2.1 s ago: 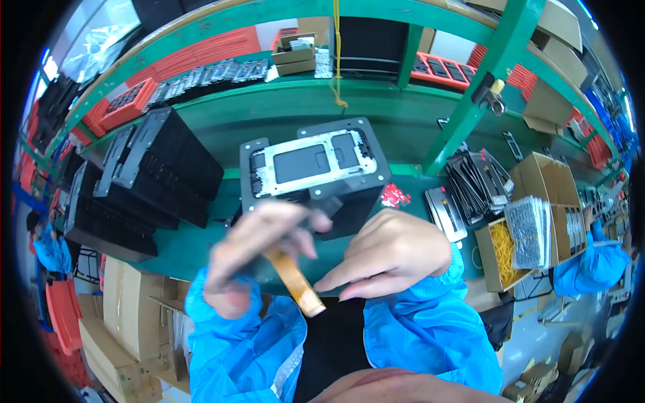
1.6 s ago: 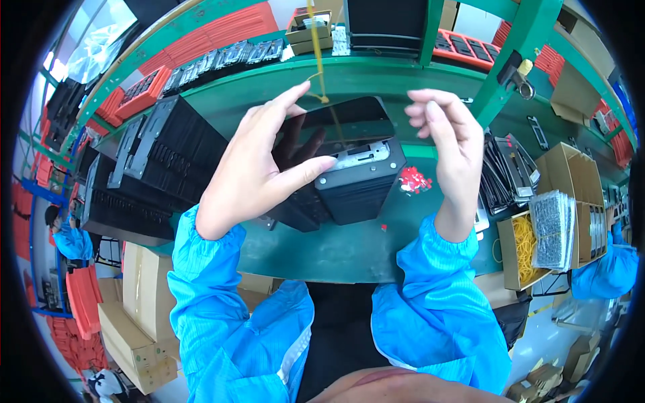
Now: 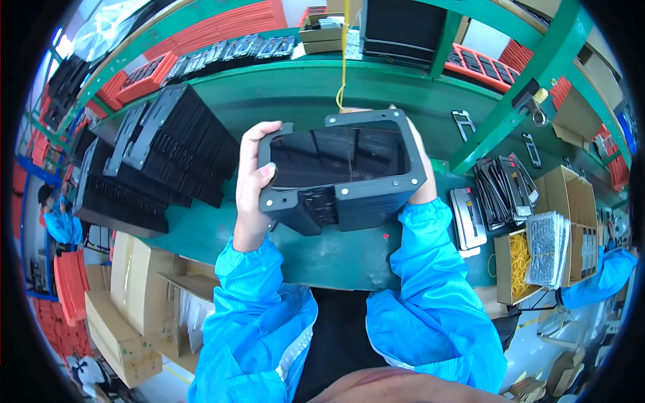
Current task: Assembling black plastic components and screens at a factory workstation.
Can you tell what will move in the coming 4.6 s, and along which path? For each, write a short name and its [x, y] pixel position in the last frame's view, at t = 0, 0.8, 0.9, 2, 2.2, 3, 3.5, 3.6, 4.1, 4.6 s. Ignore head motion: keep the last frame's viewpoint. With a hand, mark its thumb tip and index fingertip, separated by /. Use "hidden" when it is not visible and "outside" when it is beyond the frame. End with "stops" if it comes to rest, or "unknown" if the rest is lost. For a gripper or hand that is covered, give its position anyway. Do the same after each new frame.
black plastic fixture tray: [341, 159] [324, 174] [323, 175] [264, 201] [263, 204] [255, 198] [250, 195] [249, 198] [241, 218] [241, 218]
black phone screen: [340, 155] [328, 168] [329, 169] [265, 198] [264, 202] [255, 196] [250, 192] [250, 195] hidden hidden
silver phone frame: [464, 126] [464, 126] [464, 126] [464, 126] [464, 126] [411, 126] [410, 127] [418, 106] [322, 172] [338, 165]
thin pick tool on yellow cord: [342, 109] [336, 222] [336, 222] [453, 144] [455, 124] [370, 103] stops
left hand: [267, 168]/[278, 125] [271, 193]/[288, 153] [272, 194]/[288, 154] [275, 221]/[254, 194] [274, 224]/[255, 196] [265, 217]/[240, 192] [262, 222]/[236, 197] [262, 224]/[232, 199] [290, 261]/[250, 177] [329, 335]/[311, 269]
right hand: [393, 119]/[367, 105] [344, 266]/[327, 249] [343, 262]/[324, 245] [467, 149]/[460, 133] [448, 118]/[442, 105] [421, 116]/[428, 110] [418, 124]/[424, 126] [431, 115]/[436, 116] [346, 171]/[364, 172] [449, 166]/[452, 152]

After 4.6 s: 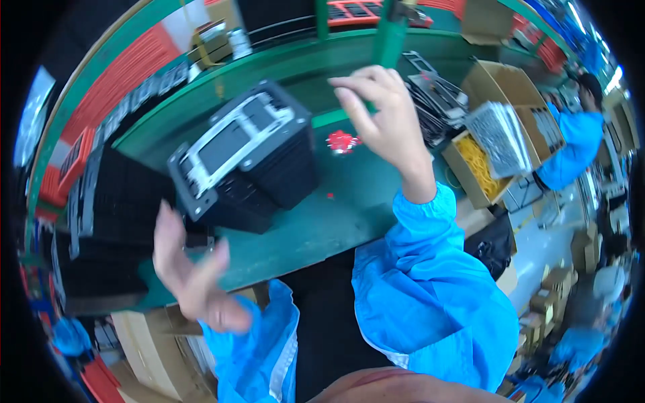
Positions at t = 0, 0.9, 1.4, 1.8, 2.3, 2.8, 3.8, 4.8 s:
black phone screen: hidden [343, 236] [354, 255] [316, 241] [293, 235] [198, 147] [250, 140] [243, 153]
left hand: [267, 309]/[230, 249] [347, 292]/[323, 236] [343, 297]/[317, 264] [301, 280]/[309, 236] [241, 285]/[291, 237] [189, 207]/[148, 141] [247, 168]/[203, 101] [188, 197]/[194, 159]
right hand: [342, 99]/[342, 86] [336, 288]/[331, 267] [334, 276]/[330, 272] [340, 142]/[345, 142] [325, 269]/[291, 232] [350, 111]/[331, 114] [291, 111]/[275, 68] [276, 94]/[261, 88]

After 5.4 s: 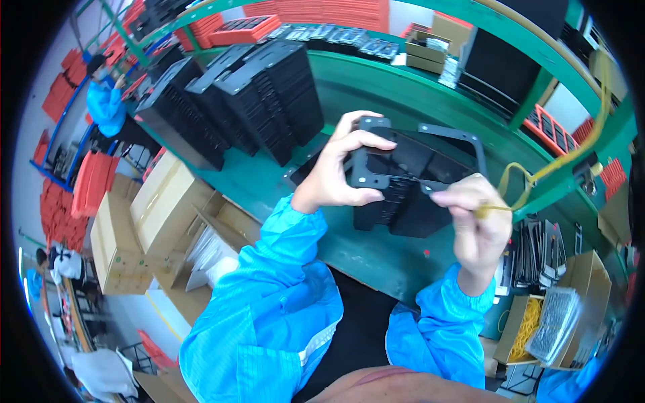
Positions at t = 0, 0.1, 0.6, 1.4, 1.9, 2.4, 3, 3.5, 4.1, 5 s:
black plastic fixture tray: [418, 159] [417, 158] [418, 163] [410, 155] [348, 125] [320, 172] [330, 168] [315, 163] stops
black phone screen: [421, 159] [418, 159] [417, 164] [412, 153] [355, 162] [321, 169] [330, 165] hidden hidden [319, 155]
silver phone frame: hidden [515, 175] [515, 175] [515, 175] [515, 175] [515, 175] [515, 175] [515, 175] [462, 145] [422, 147]
thin pick tool on yellow cord: [428, 186] [411, 182] [406, 216] [412, 202] [524, 187] [521, 168] [483, 133] [460, 115] stops
left hand: [379, 196]/[389, 149] [378, 205]/[388, 147] [375, 209]/[386, 150] [380, 192]/[390, 136] [339, 139]/[328, 127] [315, 203]/[299, 176] [345, 199]/[319, 144] [376, 205]/[375, 184] [369, 203]/[372, 186] [385, 185]/[360, 97]
right hand: [462, 212]/[450, 198] [427, 200]/[422, 187] [412, 248]/[399, 233] [422, 222]/[412, 205] [536, 211]/[530, 193] [523, 175]/[522, 164] [522, 170]/[521, 161] [489, 139]/[493, 136] [475, 144]/[478, 143] [448, 149]/[460, 153]

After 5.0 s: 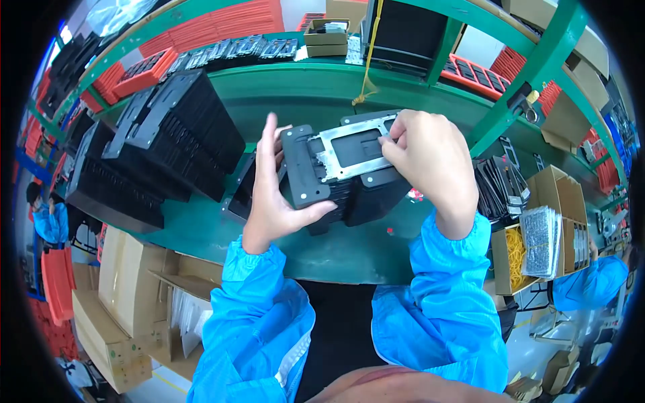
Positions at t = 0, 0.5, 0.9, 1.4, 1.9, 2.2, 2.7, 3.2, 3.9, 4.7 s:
black phone screen: hidden hidden [462, 206] [472, 228] [384, 275] [390, 278] [365, 285] [335, 248] [328, 259] [334, 264]
left hand: [334, 207]/[276, 119] [335, 212]/[320, 134] [312, 241]/[322, 238] [401, 307]/[408, 283] [380, 312]/[385, 283] [372, 311]/[390, 298] [361, 308]/[366, 285] [343, 271]/[344, 250] [326, 297]/[340, 256] [293, 335]/[327, 240]
right hand: [387, 143]/[401, 142] [410, 145]/[414, 139] [464, 226]/[466, 219] [475, 260]/[479, 256] [404, 293]/[406, 274] [413, 285]/[409, 271] [389, 282]/[380, 278] [417, 206]/[413, 209] [426, 208]/[436, 197] [387, 335]/[348, 330]

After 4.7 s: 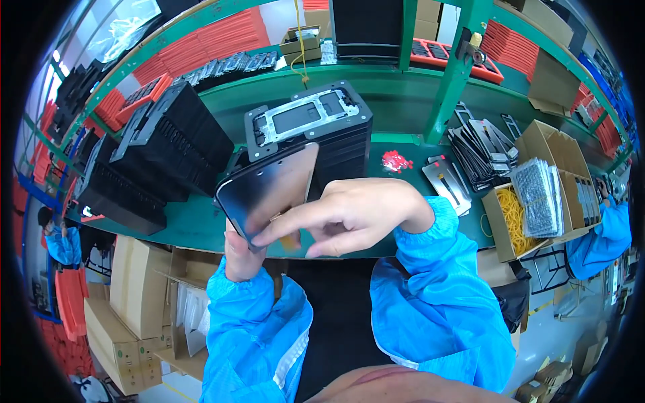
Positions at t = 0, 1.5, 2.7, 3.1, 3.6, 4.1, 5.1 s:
black plastic fixture tray: [307, 119] [307, 119] [307, 119] [307, 127] [306, 126] [302, 128] [236, 171]
black phone screen: [269, 191] [315, 102] [307, 114] [298, 119] [298, 121] [297, 123] [237, 170]
thin pick tool on yellow cord: [305, 83] [305, 83] [305, 83] [353, 57] [298, 149] [288, 156] [371, 50]
left hand: [215, 232]/[262, 171] [318, 117]/[295, 72] [271, 124]/[270, 105] [264, 137]/[267, 112] [254, 141]/[264, 117] [281, 164]/[269, 126] [247, 191]/[225, 166]
right hand: [318, 258]/[267, 239] [352, 93]/[349, 60] [334, 76]/[325, 71] [348, 68]/[339, 59] [300, 151]/[299, 152] [306, 184]/[296, 186] [375, 59]/[367, 50]

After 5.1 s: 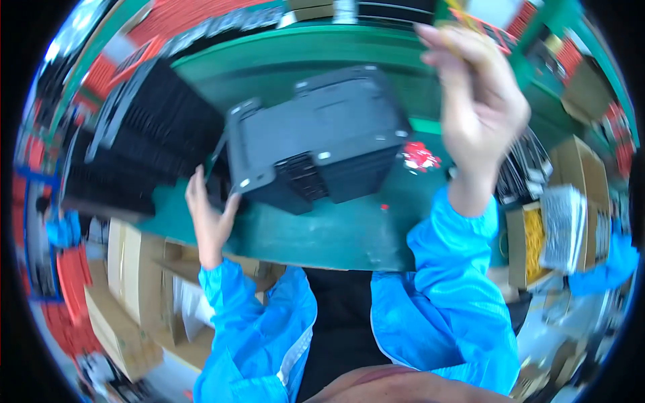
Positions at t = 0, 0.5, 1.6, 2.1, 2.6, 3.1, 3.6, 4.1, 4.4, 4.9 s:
black phone screen: [480, 193] [480, 193] hidden hidden hidden [463, 182] [339, 234] [358, 248] [358, 230] [287, 203]
silver phone frame: [463, 97] [463, 97] [446, 27] [303, 128] [296, 132] [315, 119] stops
thin pick tool on yellow cord: [443, 35] hidden [342, 57] stops
left hand: [232, 197]/[203, 169] [308, 202]/[303, 185] [309, 210]/[301, 190] [306, 220]/[284, 177] [306, 219]/[284, 175] [299, 236]/[293, 247] [379, 259]/[359, 212] [377, 272]/[376, 224] [347, 281]/[378, 237] [210, 290]/[305, 192]
right hand: [442, 50]/[430, 30] [425, 57]/[437, 52] [456, 44]/[452, 44] [331, 116]/[348, 112] [307, 129]/[334, 123] [459, 185]/[463, 170] [346, 271]/[336, 244] [386, 255]/[384, 244] [419, 146]/[426, 144] [363, 295]/[299, 261]

